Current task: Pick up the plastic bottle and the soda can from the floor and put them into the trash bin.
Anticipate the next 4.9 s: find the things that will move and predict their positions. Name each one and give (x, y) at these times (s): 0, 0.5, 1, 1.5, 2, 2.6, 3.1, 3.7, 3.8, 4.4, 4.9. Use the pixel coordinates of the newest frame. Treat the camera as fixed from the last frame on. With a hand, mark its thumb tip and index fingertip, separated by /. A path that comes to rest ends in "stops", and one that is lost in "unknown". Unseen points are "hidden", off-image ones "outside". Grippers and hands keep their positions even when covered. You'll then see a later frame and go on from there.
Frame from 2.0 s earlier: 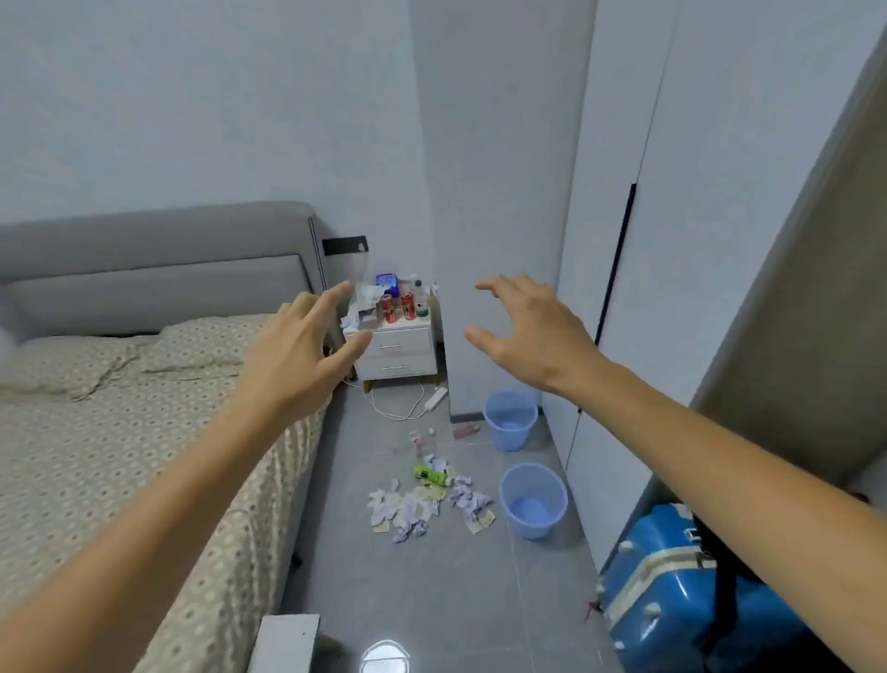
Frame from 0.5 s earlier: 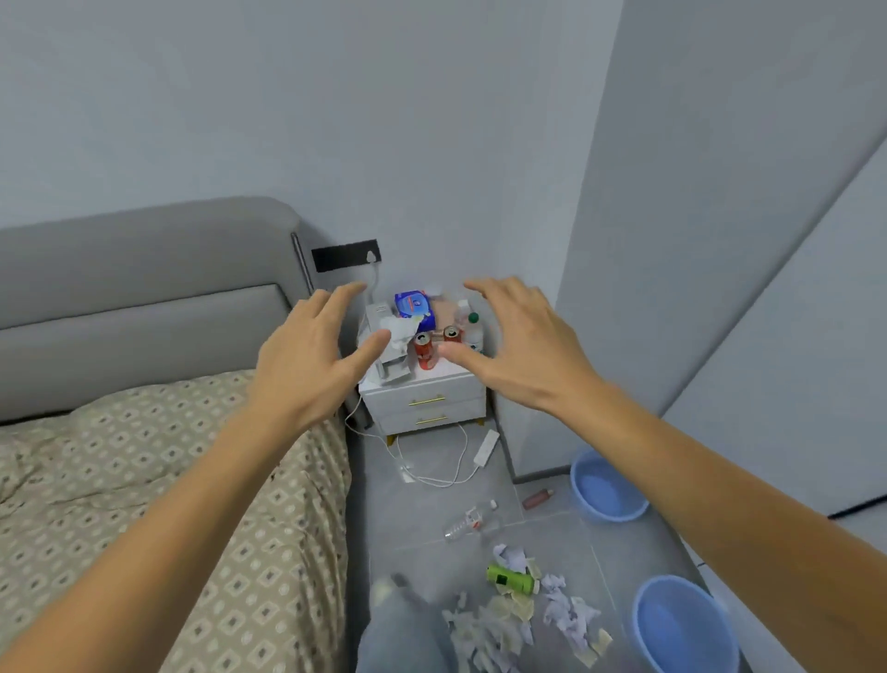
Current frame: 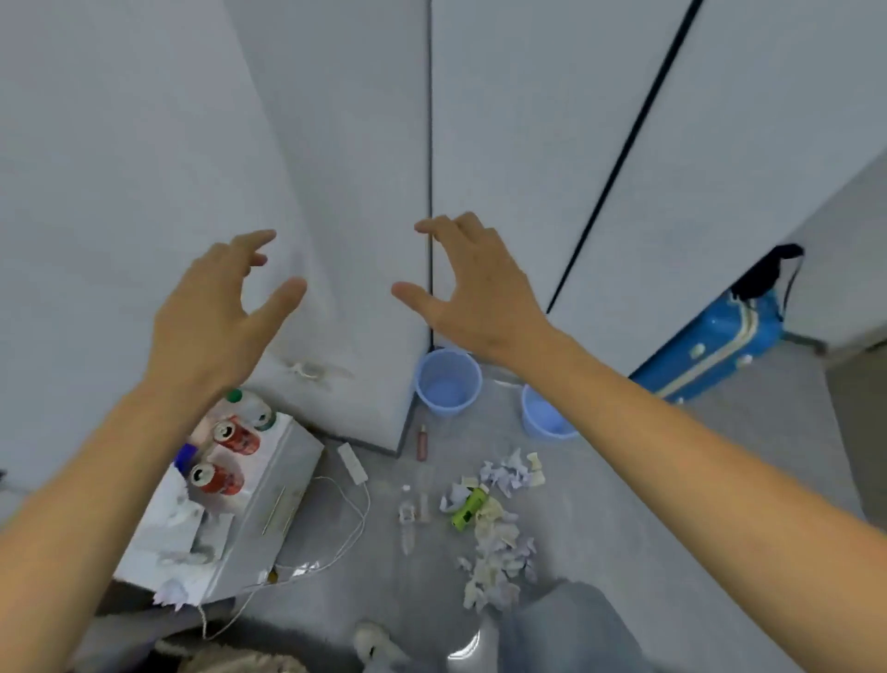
clear plastic bottle with white cap: (406, 519) (406, 519) (406, 519) (406, 519) (406, 520) (432, 392) stops
small clear plastic container: (424, 508) (424, 508) (424, 508) (424, 508) (425, 505) (465, 400) (459, 384) (460, 393) stops
green drink bottle: (468, 508) (468, 508) (468, 508) (468, 508) (468, 508) (468, 508) (468, 508) (468, 508) (468, 508) (460, 515) (481, 431)
left hand: (299, 281)/(275, 233) (486, 380)/(479, 339) (459, 438)/(455, 419) (419, 494)/(413, 481) (419, 500)/(406, 493) (442, 390)/(425, 378) (441, 392)/(433, 386) (443, 421)/(439, 419) (440, 435)/(437, 434) (432, 451)/(415, 445) (437, 433)/(429, 427)
right hand: (397, 282)/(422, 228) (534, 394)/(561, 364) (474, 448)/(485, 433) (432, 494)/(437, 481) (418, 500)/(425, 491) (460, 405)/(474, 390) (459, 393)/(460, 375) (463, 430)/(463, 425) (463, 451)/(463, 446) (481, 512)/(470, 498) (482, 442)/(487, 429)

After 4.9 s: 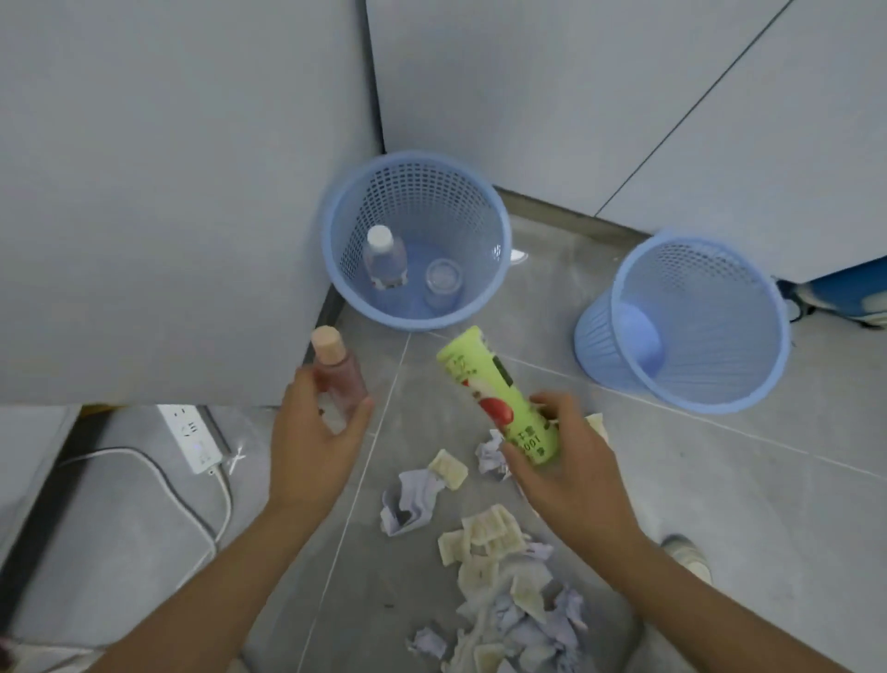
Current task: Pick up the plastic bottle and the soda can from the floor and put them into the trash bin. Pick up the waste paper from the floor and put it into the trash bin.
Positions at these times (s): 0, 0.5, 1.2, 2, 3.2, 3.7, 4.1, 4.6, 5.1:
small pink bottle: (340, 375) (418, 267) (387, 300) stops
green drink bottle: (499, 395) (463, 258) (420, 260) stops
bunch of crumpled lavender paper: (492, 454) (492, 454) (492, 454) (492, 454) (522, 469) (532, 477) (564, 467) (673, 332) (635, 347)
crumpled white paper piece: (559, 434) (559, 434) (559, 434) (559, 434) (576, 453) (584, 457) (703, 441) (749, 290) (747, 367)
left hand: (368, 402)/(341, 386) (433, 286)/(421, 272) (423, 390)/(415, 358) (576, 598)/(551, 572) (578, 526)/(526, 489) (565, 503)/(537, 486) (651, 500)/(610, 481) (737, 351)/(684, 328) (689, 556)/(625, 532)
right hand: (504, 446)/(525, 405) (455, 266)/(481, 233) (517, 365)/(510, 337) (669, 558)/(659, 523) (616, 502)/(591, 447) (606, 459)/(587, 461) (721, 449)/(707, 442) (744, 311)/(726, 277) (738, 483)/(703, 460)

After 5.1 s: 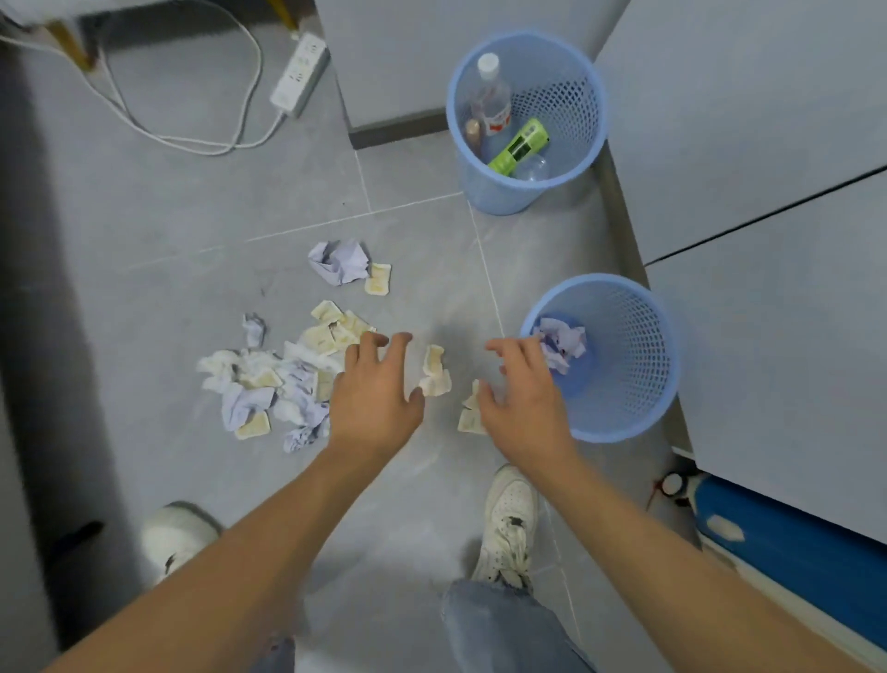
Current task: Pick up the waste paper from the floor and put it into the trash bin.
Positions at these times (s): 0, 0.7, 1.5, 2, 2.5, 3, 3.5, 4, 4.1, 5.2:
yellowish paper wrappers: (435, 372) (435, 377) (468, 374) (602, 366) hidden hidden hidden hidden hidden hidden
yellowish paper wrappers: (471, 411) (469, 409) (491, 416) (632, 366) hidden hidden hidden hidden hidden hidden
crumpled lavender paper sheet: (338, 261) (338, 261) (338, 261) (338, 261) (338, 261) (338, 261) (347, 271) (303, 298) (329, 304) (530, 414)
small yellow square wrapper: (377, 279) (377, 279) (377, 279) (377, 279) (377, 279) (377, 279) (371, 280) (387, 305) (426, 321) hidden
left hand: (416, 390)/(406, 339) (441, 400)/(439, 359) (469, 379)/(463, 367) (595, 385)/(583, 338) (261, 370)/(244, 331) (239, 307)/(221, 277) (346, 288)/(342, 254) (309, 297)/(299, 299) (336, 301)/(322, 306) (321, 437)/(313, 424)
right hand: (486, 386)/(487, 352) (454, 439)/(460, 387) (491, 407)/(486, 406) (618, 370)/(624, 349) (342, 356)/(344, 328) (332, 293)/(327, 256) (368, 292)/(354, 238) (385, 313)/(381, 308) (419, 330)/(416, 325) (420, 429)/(411, 417)

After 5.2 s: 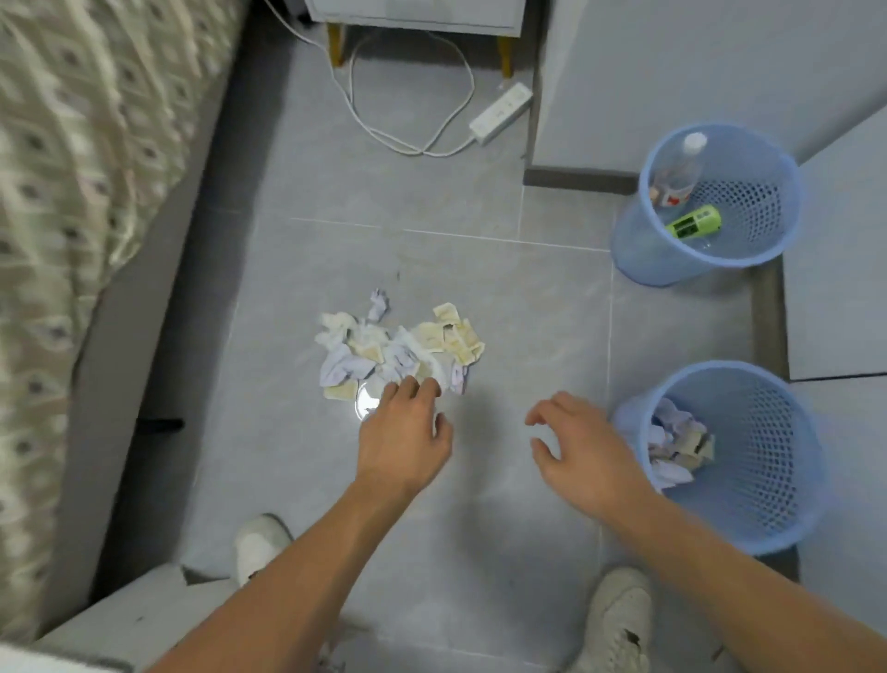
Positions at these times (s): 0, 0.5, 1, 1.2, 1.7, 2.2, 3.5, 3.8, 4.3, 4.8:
crumpled white tissue wad: (340, 332) (340, 332) (373, 370) (388, 363) (478, 341) (753, 477) hidden hidden hidden hidden
white tissue with yellow wrappers: (446, 341) (446, 341) (440, 366) (443, 366) (582, 359) (804, 462) hidden hidden hidden hidden
crumpled lavender paper scraps: (344, 366) (344, 366) (344, 366) (344, 366) (344, 366) (344, 366) (344, 366) (401, 419) (389, 411) (391, 382)
yellow square wrappers: hidden hidden (447, 337) (447, 337) (447, 337) (447, 337) (447, 337) (438, 347) (449, 375) (416, 383)
left hand: (443, 412)/(436, 397) (379, 396)/(356, 345) (373, 385)/(372, 372) (374, 375)/(374, 359) (460, 352)/(468, 333) (737, 481)/(741, 457) (417, 450)/(395, 389) (416, 439)/(413, 403) (383, 414)/(385, 404) (379, 389)/(391, 373)
right hand: (536, 444)/(530, 430) (444, 389)/(443, 326) (456, 380)/(450, 369) (460, 376)/(455, 364) (606, 383)/(612, 370) (809, 494)/(823, 478) (440, 412)/(436, 336) (424, 399)/(421, 347) (459, 364)/(452, 359) (423, 390)/(405, 365)

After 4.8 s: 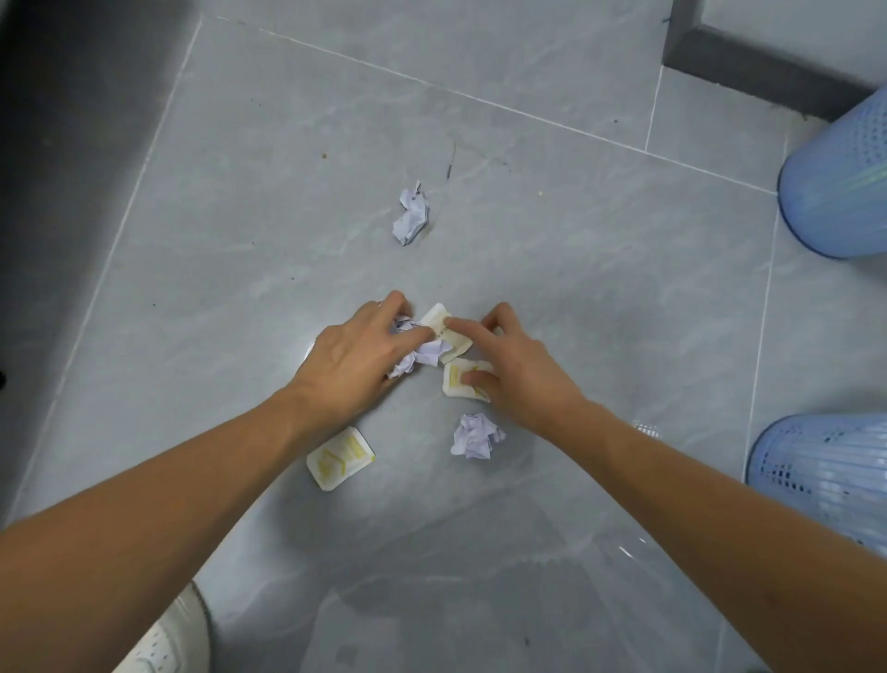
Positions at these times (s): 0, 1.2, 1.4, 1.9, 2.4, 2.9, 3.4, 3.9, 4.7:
crumpled lavender paper scraps: (417, 351) outside outside hidden hidden hidden hidden hidden hidden
yellow square wrappers: (462, 358) outside outside outside hidden hidden hidden hidden hidden
flat yellow wrapper: (340, 458) (340, 458) (340, 458) (340, 458) (354, 450) (318, 376) (345, 299) outside hidden
crumpled lavender paper ball: (477, 436) (477, 436) (477, 436) (477, 436) (461, 439) (405, 174) (462, 277) outside hidden
small twisted lavender paper scrap: (410, 216) (410, 216) (410, 216) (410, 216) (410, 216) (407, 220) (481, 339) outside hidden
left hand: (402, 360)/(427, 335) outside outside outside (369, 461)/(353, 416) (334, 372)/(315, 387) (362, 294)/(345, 307) outside unknown
right hand: (474, 371)/(450, 325) outside outside outside (451, 459)/(449, 413) (388, 190)/(404, 161) (461, 273)/(475, 279) outside unknown

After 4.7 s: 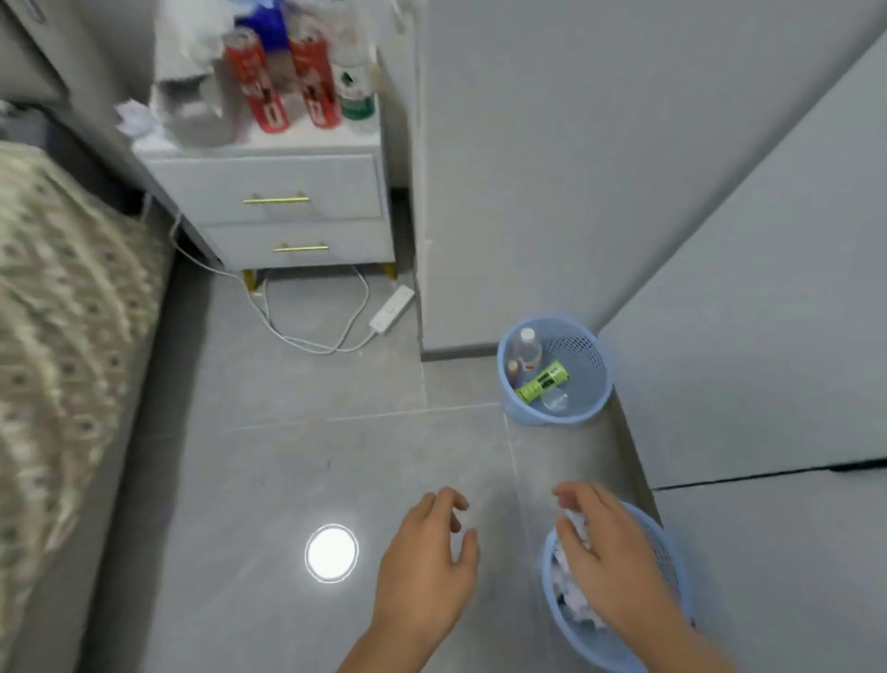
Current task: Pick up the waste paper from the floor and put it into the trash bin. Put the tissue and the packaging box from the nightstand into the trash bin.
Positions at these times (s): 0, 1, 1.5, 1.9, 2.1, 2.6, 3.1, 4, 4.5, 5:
small crumpled white tissue: (136, 118) (136, 118) (136, 118) (178, 128) (183, 128) (103, 11) (261, 38) (639, 578) (610, 466) hidden
large white tissue: hidden (224, 54) (224, 54) (209, 59) (202, 59) outside (299, 61) (661, 622) (635, 502) hidden
left hand: (474, 532)/(470, 511) (66, 53)/(67, 40) (126, 106)/(107, 59) (178, 136)/(177, 91) (175, 124)/(176, 112) (106, 25)/(101, 2) (258, 70)/(267, 47) (626, 592)/(654, 566) (461, 298)/(484, 286) (196, 40)/(199, 23)
right hand: (559, 522)/(549, 503) (192, 71)/(190, 48) (191, 26)/outside (212, 60)/(184, 24) (205, 46)/(186, 29) outside (306, 118)/(309, 91) (630, 611)/(673, 625) (506, 369)/(511, 336) (273, 90)/(261, 62)

